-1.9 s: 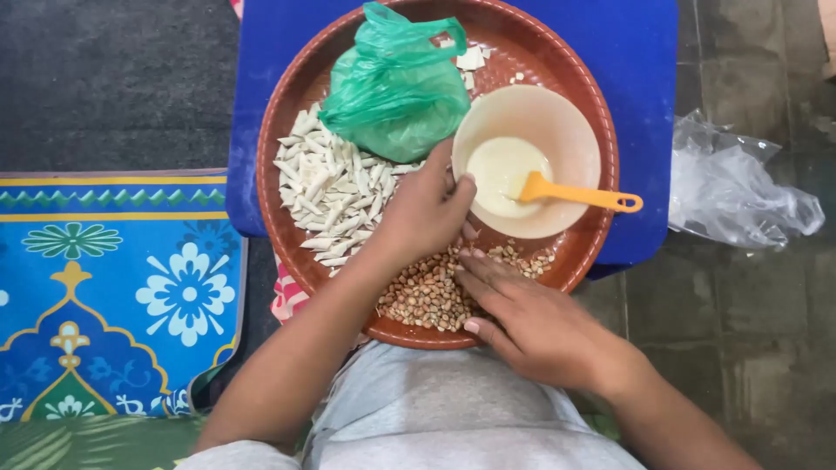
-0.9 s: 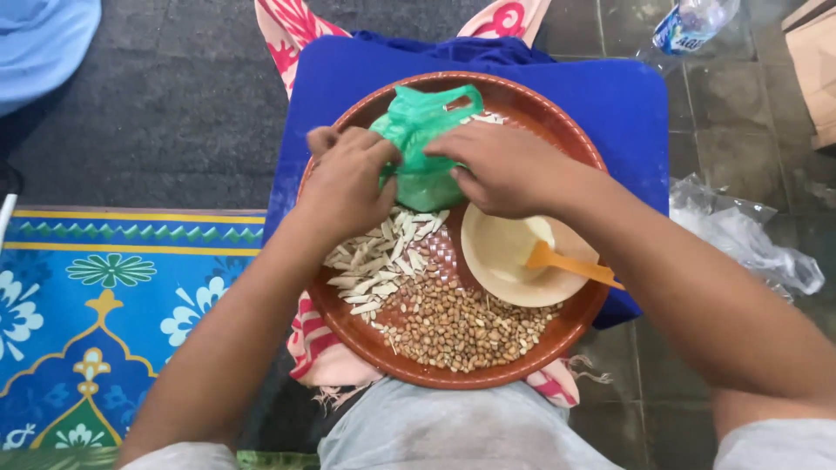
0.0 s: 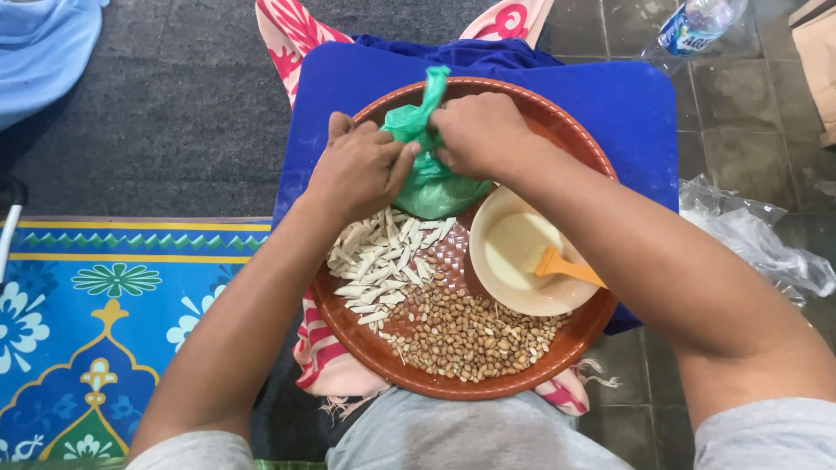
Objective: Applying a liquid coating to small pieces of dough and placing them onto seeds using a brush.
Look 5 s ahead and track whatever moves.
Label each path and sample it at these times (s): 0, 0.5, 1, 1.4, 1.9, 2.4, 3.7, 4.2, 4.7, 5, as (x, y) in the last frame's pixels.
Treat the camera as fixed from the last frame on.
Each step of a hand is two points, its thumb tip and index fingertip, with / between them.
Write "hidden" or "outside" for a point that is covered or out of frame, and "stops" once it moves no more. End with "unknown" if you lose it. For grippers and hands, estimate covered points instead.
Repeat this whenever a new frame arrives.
green plastic bag: (428, 159) (439, 175) (439, 175) (450, 176) (444, 168) (447, 163) (453, 166) (461, 162) (466, 177) (466, 177)
left hand: (417, 151)/(391, 170) (492, 352)/(497, 330) (492, 320)/(466, 302) (417, 170)/(435, 169) (417, 156)/(411, 153) (437, 181)/(410, 158) (449, 193)/(409, 137) (460, 174)/(431, 129) (446, 152)/(444, 143) (428, 133)/(430, 133)
right hand: (447, 155)/(448, 131) (452, 389)/(420, 400) (527, 374)/(497, 387) (478, 160)/(454, 160) (471, 157)/(470, 155) (467, 161)/(458, 145) (462, 152)/(467, 142) (476, 133)/(482, 131) (467, 138)/(469, 128) (472, 137)/(467, 123)

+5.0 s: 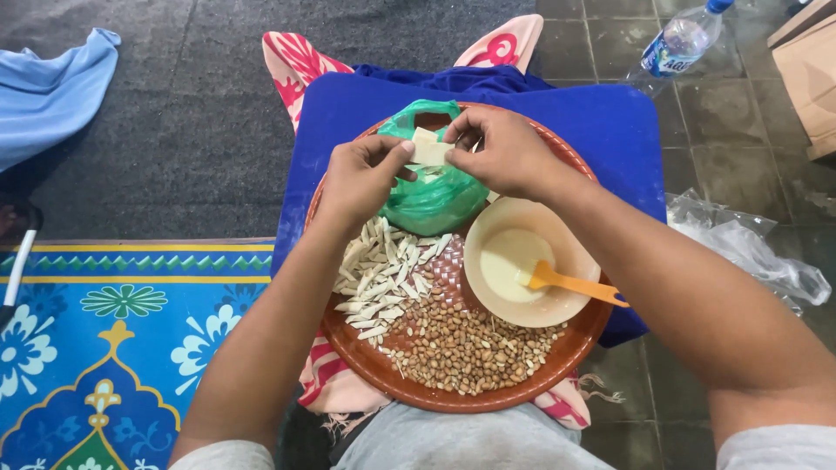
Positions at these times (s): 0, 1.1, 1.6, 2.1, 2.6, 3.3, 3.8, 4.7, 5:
orange pastry brush: (575, 285) (575, 285) (575, 285) (575, 285) (552, 278) (583, 261) (595, 273) (606, 270) (606, 267)
small square dough piece: (430, 153) (420, 160) (472, 333) (435, 287) (452, 270) (474, 288) (497, 255) (508, 263) (511, 258)
left hand: (410, 152)/(413, 152) (401, 161)/(403, 159) (465, 343)/(469, 326) (429, 301)/(426, 278) (451, 279)/(447, 265) (470, 297)/(471, 279) (483, 262)/(481, 249) (494, 264)/(485, 236) (493, 263)/(481, 232)
right hand: (452, 155)/(448, 143) (439, 151)/(430, 139) (531, 336)/(529, 319) (586, 303)/(621, 274) (570, 284)/(566, 271) (624, 277)/(612, 259) (638, 292)/(626, 277) (654, 289)/(640, 273) (653, 284)/(637, 268)

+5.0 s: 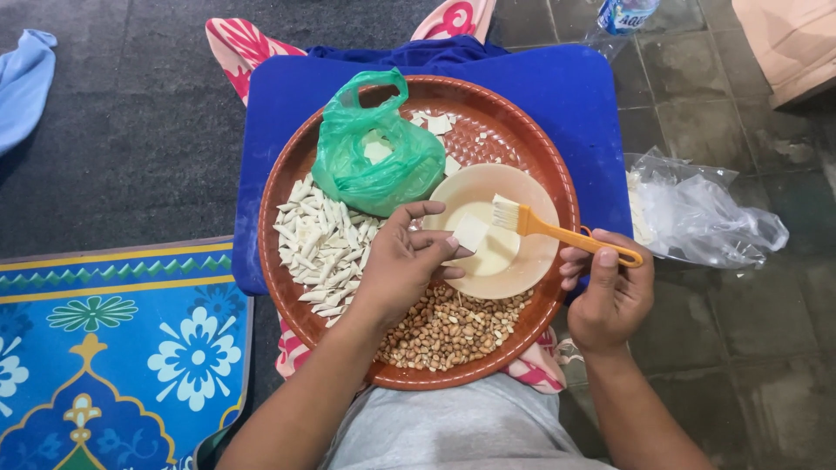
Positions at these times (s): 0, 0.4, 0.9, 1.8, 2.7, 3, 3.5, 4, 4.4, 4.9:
orange pastry brush: (566, 235) (567, 234) (564, 235) (561, 234) (551, 242) (556, 244) (558, 247) (551, 243) (559, 242) (570, 244)
left hand: (451, 242)/(439, 210) (449, 240)/(443, 211) (449, 240)/(442, 213) (441, 231)/(439, 218) (446, 231)/(455, 221) (452, 233)/(457, 227) (455, 235)/(448, 230) (453, 237)/(429, 228) (446, 231)/(423, 221) (451, 235)/(429, 217)
right hand: (612, 248)/(597, 233) (616, 247)/(601, 230) (611, 248)/(594, 232) (606, 246)/(590, 231) (585, 255)/(575, 243) (593, 257)/(581, 243) (597, 261)/(587, 246) (589, 258)/(578, 243) (596, 256)/(586, 243) (620, 265)/(606, 246)

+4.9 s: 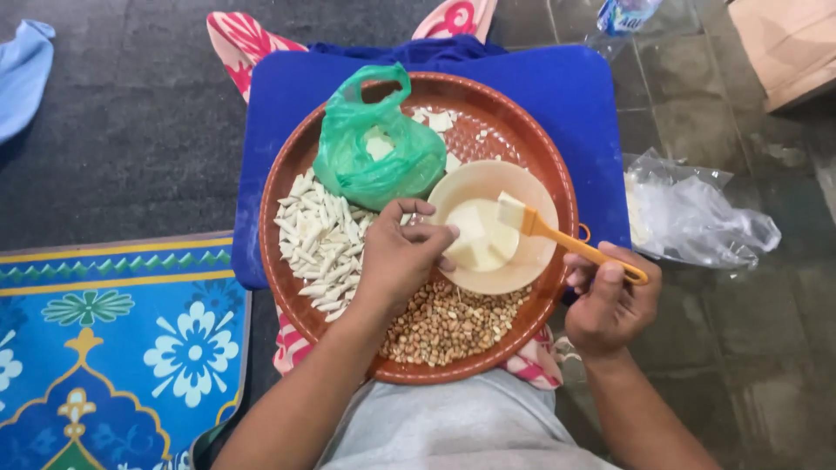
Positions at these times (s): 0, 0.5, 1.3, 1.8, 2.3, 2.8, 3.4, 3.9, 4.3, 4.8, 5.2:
orange pastry brush: (570, 242) (544, 231) (565, 249) (547, 232) (552, 231) (553, 236) (549, 237) (561, 253) (559, 228) (552, 243) (564, 229)
right hand: (618, 264)/(605, 245) (602, 250)/(586, 233) (616, 265)/(603, 249) (595, 251)/(583, 236) (602, 253)/(591, 237) (607, 257)/(592, 239) (601, 255)/(585, 240) (612, 270)/(596, 256) (609, 246)/(595, 231) (601, 259)/(586, 244) (612, 245)/(599, 230)

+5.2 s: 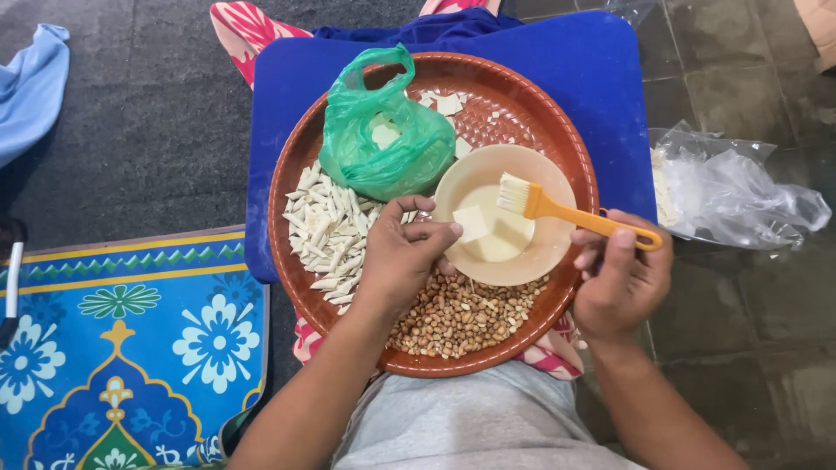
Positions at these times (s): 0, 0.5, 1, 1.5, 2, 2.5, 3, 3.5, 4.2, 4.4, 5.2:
orange pastry brush: (577, 217) (568, 219) (563, 206) (558, 198) stops
small square dough piece: (472, 223) (476, 229) (471, 225) (465, 225) (469, 230) (467, 229) (472, 247) stops
left hand: (453, 230)/(429, 211) (459, 232)/(437, 214) (452, 230)/(430, 211) (447, 233)/(428, 212) (454, 236)/(434, 219) (450, 237)/(432, 220) (458, 255)/(436, 243) (466, 256)/(444, 243) stops
right hand: (631, 233)/(616, 216) (623, 231)/(604, 216) (589, 198)/(584, 191) (531, 322)/(531, 310) (471, 328)/(477, 316) (457, 329)/(465, 318) (481, 269)/(486, 265) (483, 261)/(486, 262) (486, 257)/(481, 254) (479, 261)/(477, 259) (479, 253)/(483, 253)

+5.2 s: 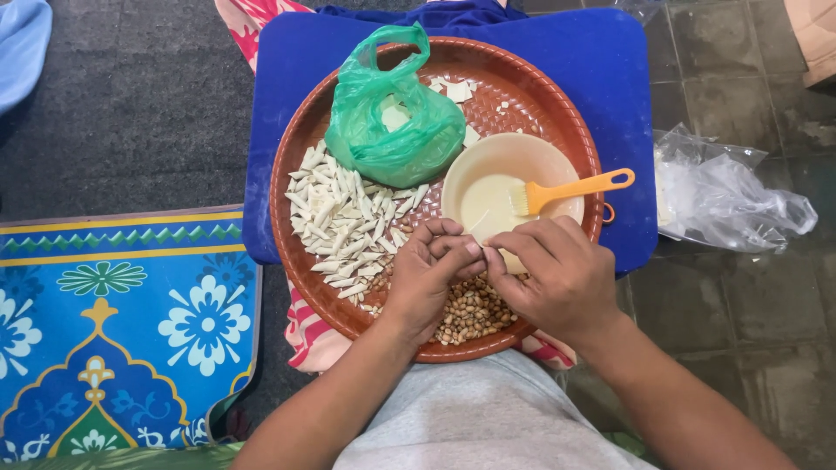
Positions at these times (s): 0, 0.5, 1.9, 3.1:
small square dough piece: (486, 230) (488, 235) (489, 237) (495, 252)
left hand: (475, 248)/(456, 231) (483, 254)/(466, 233) (485, 250)/(462, 215) (495, 268)/(462, 225)
right hand: (494, 241)/(498, 241) (496, 245)/(501, 245) (501, 241)/(504, 235) (512, 258)/(515, 244)

